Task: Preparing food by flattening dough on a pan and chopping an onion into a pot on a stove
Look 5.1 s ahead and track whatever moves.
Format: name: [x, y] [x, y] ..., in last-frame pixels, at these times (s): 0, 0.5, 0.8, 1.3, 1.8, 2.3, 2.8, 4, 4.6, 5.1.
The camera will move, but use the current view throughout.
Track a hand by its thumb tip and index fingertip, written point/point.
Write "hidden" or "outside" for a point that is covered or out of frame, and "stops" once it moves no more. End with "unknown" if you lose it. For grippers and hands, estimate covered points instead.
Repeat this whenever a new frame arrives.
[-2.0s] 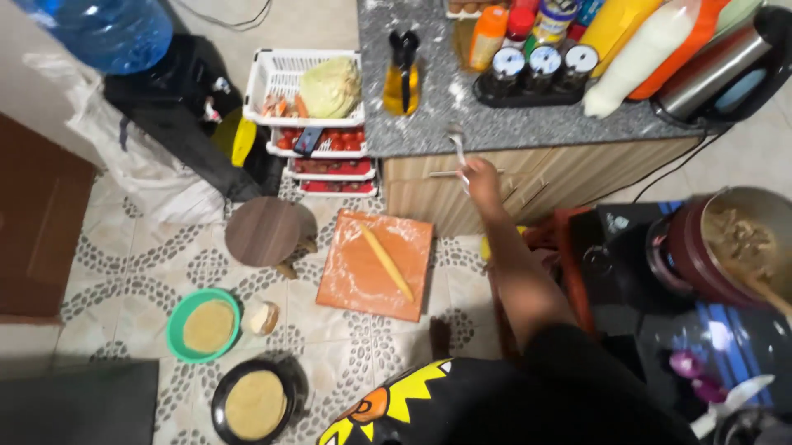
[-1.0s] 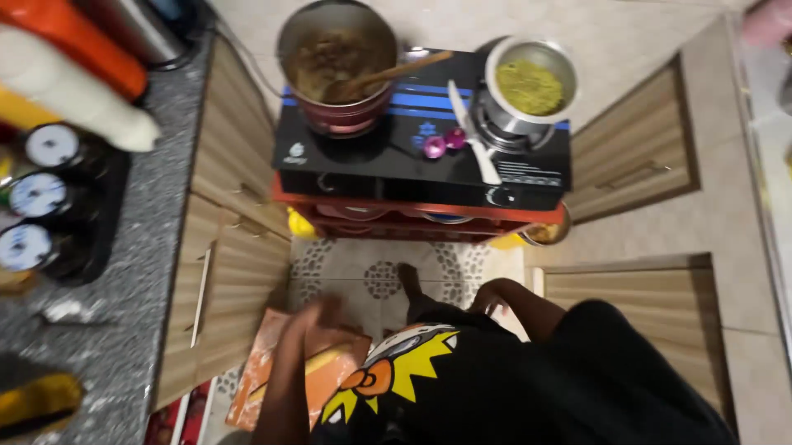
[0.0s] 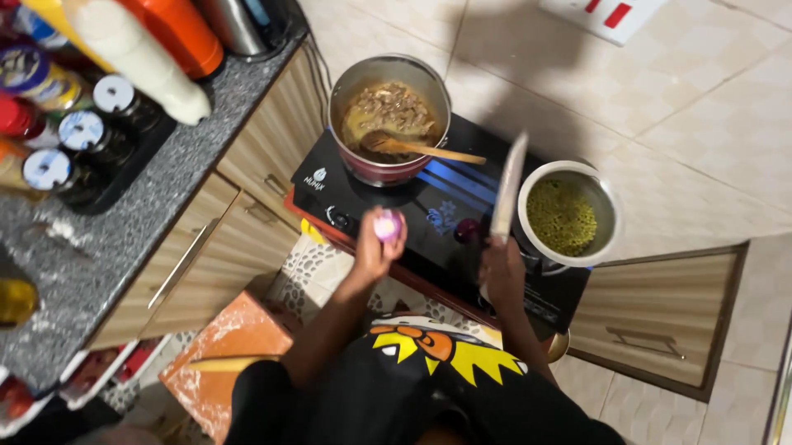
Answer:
white-handled kitchen knife: [502, 216] [382, 176] [371, 151] [353, 121] [356, 130] [360, 111] [363, 117] [344, 117] [349, 118] [356, 104]
peeled red onion half: [387, 226] [375, 173] [368, 154] [362, 138] [352, 127] [363, 121] [364, 120] [345, 108] [351, 120] [352, 113]
left hand: [385, 210]/[404, 219] [361, 145]/[390, 157] [346, 130]/[382, 146] [337, 111]/[376, 131] [330, 94]/[350, 105] [338, 93]/[375, 108] [335, 91]/[382, 115] [327, 83]/[346, 89] [317, 92]/[363, 106] [320, 85]/[363, 101]
right hand: [494, 240]/[487, 246] [388, 221]/[404, 228] [374, 197]/[391, 197] [359, 176]/[378, 161] [358, 177]/[373, 170] [360, 152]/[377, 147] [361, 166]/[383, 154] [345, 158]/[361, 171] [352, 160]/[368, 160] [358, 160]/[374, 159]

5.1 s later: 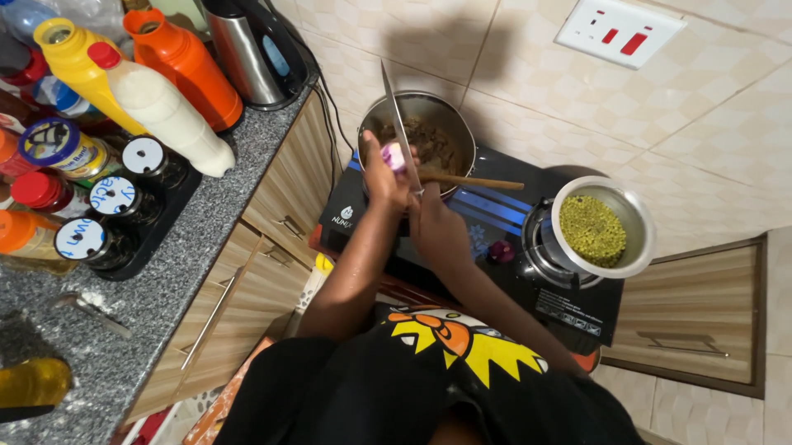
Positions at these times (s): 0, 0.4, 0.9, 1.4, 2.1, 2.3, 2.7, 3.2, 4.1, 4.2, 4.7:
white-handled kitchen knife: [407, 151] [407, 159] [400, 147] [421, 135] [421, 165] [433, 148] [443, 142] [442, 141] [463, 141] [455, 134] [432, 152]
peeled red onion half: [395, 157] [395, 161] [406, 171] [402, 159] [418, 150] [419, 153] [417, 150] [423, 147] [414, 154] [420, 145] [424, 143]
left hand: [366, 135]/[407, 146] [370, 133]/[402, 139] [377, 144]/[403, 132] [393, 142]/[401, 142] [440, 157]/[430, 137] [436, 161]/[432, 141] [433, 150]/[425, 142] [442, 157]/[437, 133] [424, 148]/[420, 144] [433, 149]/[425, 139] [443, 158]/[437, 134]
right hand: [411, 203]/[424, 199] [411, 207]/[427, 207] [406, 193]/[425, 172] [437, 175]/[445, 166] [448, 160]/[444, 157] [458, 140]/[451, 143] [470, 144]/[475, 144] [464, 135]/[459, 138] [486, 137]/[490, 144] [478, 140]/[480, 146] [458, 150]/[451, 149]

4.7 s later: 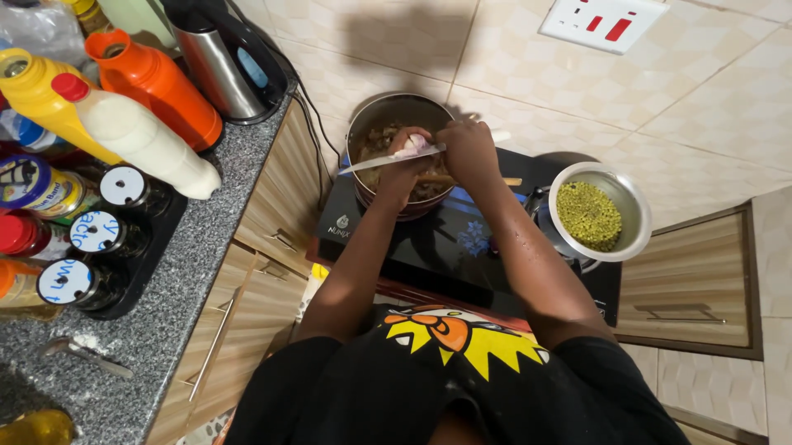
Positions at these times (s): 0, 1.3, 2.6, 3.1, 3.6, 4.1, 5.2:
white-handled kitchen knife: [423, 152] [435, 142] [437, 141] [436, 140] [431, 148] [434, 139] [463, 145]
left hand: [436, 157]/[428, 134] [434, 152]/[422, 134] [435, 153]/[427, 136] [442, 155]/[434, 132] [437, 147]/[426, 131] [433, 152]/[429, 144] [422, 153]/[410, 138]
right hand: [449, 148]/[442, 147] [463, 142]/[464, 145] [461, 143]/[460, 149] [458, 140]/[455, 137] [456, 151]/[461, 144] [462, 147]/[460, 146] [482, 148]/[484, 153]

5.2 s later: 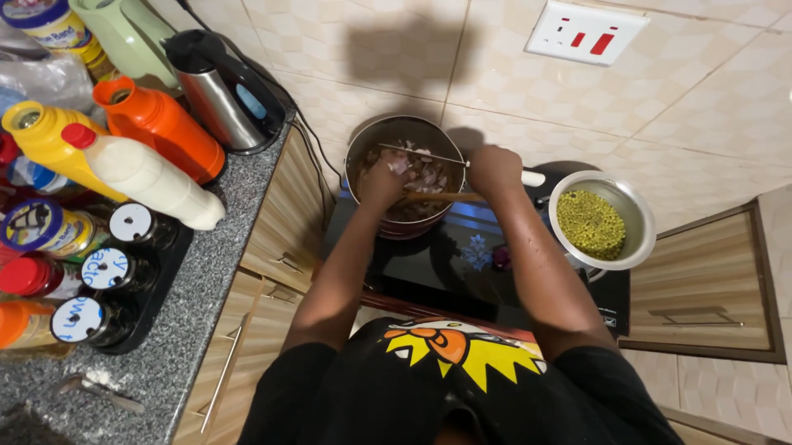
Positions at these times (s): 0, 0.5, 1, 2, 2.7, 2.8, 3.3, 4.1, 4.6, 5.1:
white-handled kitchen knife: [455, 161] [424, 172] [428, 165] [425, 163] [461, 166] [451, 168] [451, 160] [431, 165] [428, 161] [430, 141]
peeled red onion half: [396, 162] [399, 167] [401, 165] [398, 161] [391, 166] [387, 170] [413, 151] [405, 169] [402, 159] [421, 171]
left hand: [415, 171]/[403, 157] [420, 161]/[418, 150] [418, 168]/[415, 158] [422, 163]/[417, 159] [393, 178]/[384, 162] [401, 173]/[393, 164] [420, 154]/[420, 141] [413, 177]/[420, 160] [415, 162]/[411, 147] [424, 173]/[427, 159]
right hand: [474, 162]/[476, 167] [446, 172]/[441, 170] [451, 168]/[446, 165] [449, 164]/[447, 162] [465, 174]/[467, 168] [461, 182]/[465, 173] [464, 180]/[466, 177] [459, 166]/[456, 166] [449, 183]/[445, 178] [429, 176]/[435, 169]

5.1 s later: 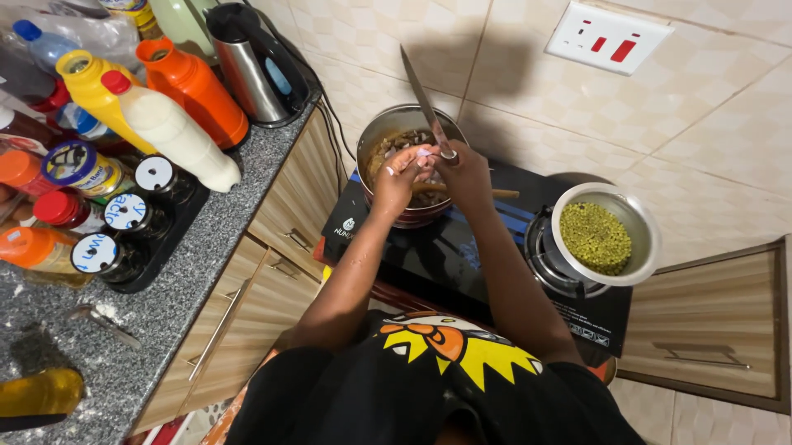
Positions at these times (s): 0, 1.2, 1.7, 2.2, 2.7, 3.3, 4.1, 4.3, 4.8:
white-handled kitchen knife: [434, 126] [425, 155] [429, 154] [428, 157] [435, 157] [424, 115] [375, 160] [352, 165] [350, 214]
peeled red onion half: [423, 155] [401, 148] [395, 152] [391, 158] hidden hidden hidden hidden hidden
wooden cooking spoon: [443, 188] [443, 188] [443, 188] [443, 188] [443, 188] [443, 188] [443, 188] [443, 188] [435, 146]
left hand: [425, 157]/[430, 145] [422, 159]/[427, 139] [414, 156]/[421, 142] [415, 156]/[419, 149] [381, 177]/[379, 160] [404, 160]/[382, 110] [270, 224]/[273, 216] [369, 220]/[373, 217] [358, 247]/[357, 248]
right hand: [429, 159]/[437, 155] [443, 162]/[440, 158] [447, 161]/[442, 156] [450, 159]/[445, 156] [444, 170]/[450, 162] [427, 149]/[435, 135] [373, 197]/[381, 177] [356, 191]/[361, 179] [459, 161]/[459, 156]

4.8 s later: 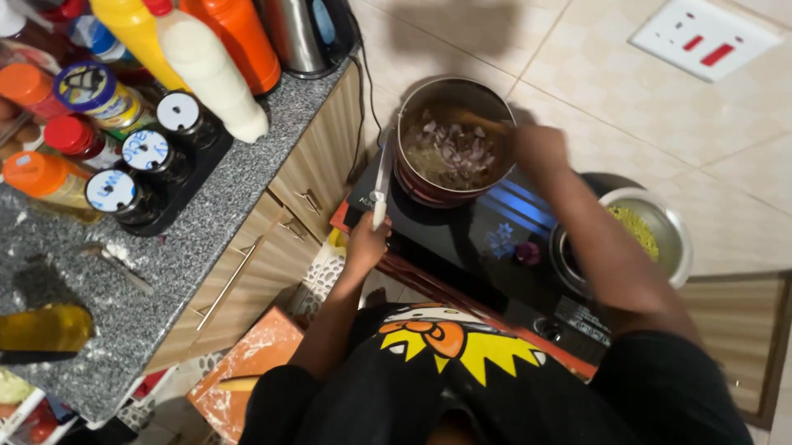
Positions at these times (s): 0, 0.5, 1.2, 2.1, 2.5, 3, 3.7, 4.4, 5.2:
white-handled kitchen knife: [382, 185] [386, 195] [391, 209] [410, 269] [446, 267] [675, 224] [520, 206] [458, 165] [447, 144]
peeled red onion half: [527, 253] [527, 253] [527, 253] [527, 253] [527, 253] [533, 253] [486, 183] [446, 156] [436, 132]
wooden cooking spoon: [493, 126] [497, 126] [495, 142] [495, 137] [505, 165] stops
left hand: [387, 220]/[385, 221] [393, 228]/[390, 230] [397, 241]/[387, 233] [407, 315]/[403, 306] [440, 292]/[445, 293] [544, 269]/[540, 240] [483, 160]/[499, 170] [442, 126]/[461, 139] [417, 106]/[451, 123]
right hand: [508, 145]/[507, 140] [513, 126]/[514, 125] [504, 144]/[515, 149] [508, 138]/[508, 140] [523, 189]/[520, 169] [633, 244]/[629, 248] [518, 243]/[530, 248] [450, 197]/[463, 195] [443, 180]/[457, 183]

